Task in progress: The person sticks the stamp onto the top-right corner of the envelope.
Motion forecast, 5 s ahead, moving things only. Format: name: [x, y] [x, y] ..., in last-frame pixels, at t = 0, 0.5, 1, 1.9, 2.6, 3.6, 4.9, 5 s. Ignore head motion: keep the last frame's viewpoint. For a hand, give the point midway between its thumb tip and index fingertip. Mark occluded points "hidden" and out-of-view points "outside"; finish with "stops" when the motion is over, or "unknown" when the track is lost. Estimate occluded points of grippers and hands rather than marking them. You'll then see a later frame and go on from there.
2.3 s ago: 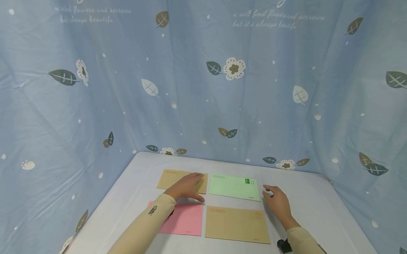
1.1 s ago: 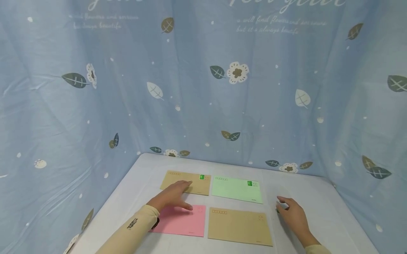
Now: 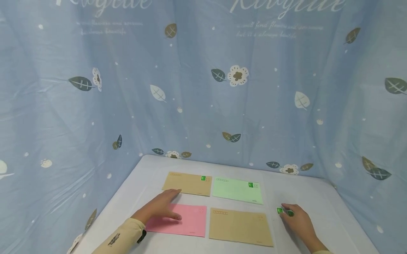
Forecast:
left hand: [179, 206] [171, 209] [165, 213] [156, 218] stops

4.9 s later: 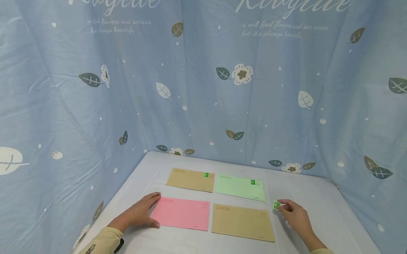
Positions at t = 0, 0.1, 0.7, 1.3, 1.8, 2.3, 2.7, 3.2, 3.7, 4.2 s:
green postage stamp: [277, 205] [276, 205] [268, 204] [263, 204] [256, 203] [251, 202] [247, 201] [240, 200] [232, 201] [225, 202]
right hand: [279, 208] [279, 208] [270, 206] [264, 205] [257, 204] [251, 203] [247, 202] [240, 201] [232, 202] [225, 203]

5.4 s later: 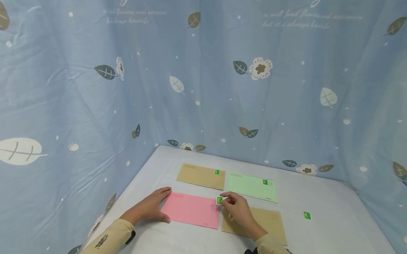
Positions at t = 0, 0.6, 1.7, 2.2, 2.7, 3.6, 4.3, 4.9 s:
green postage stamp: [219, 200] [213, 201] [210, 201] [210, 202] [210, 202] [208, 204] stops
right hand: [219, 202] [213, 202] [211, 204] [211, 204] [211, 203] [206, 207] stops

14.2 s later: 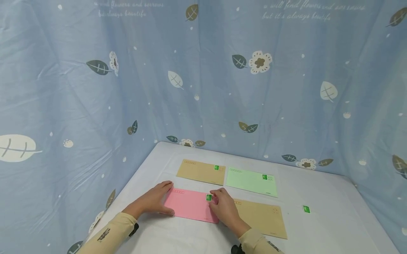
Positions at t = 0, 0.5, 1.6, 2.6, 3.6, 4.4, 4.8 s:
left hand: [171, 201] [178, 198] [196, 193] [207, 196] [218, 198] [228, 203] [229, 207]
right hand: [208, 200] [215, 198] [232, 194] [246, 195] [268, 200] [282, 203] [287, 205]

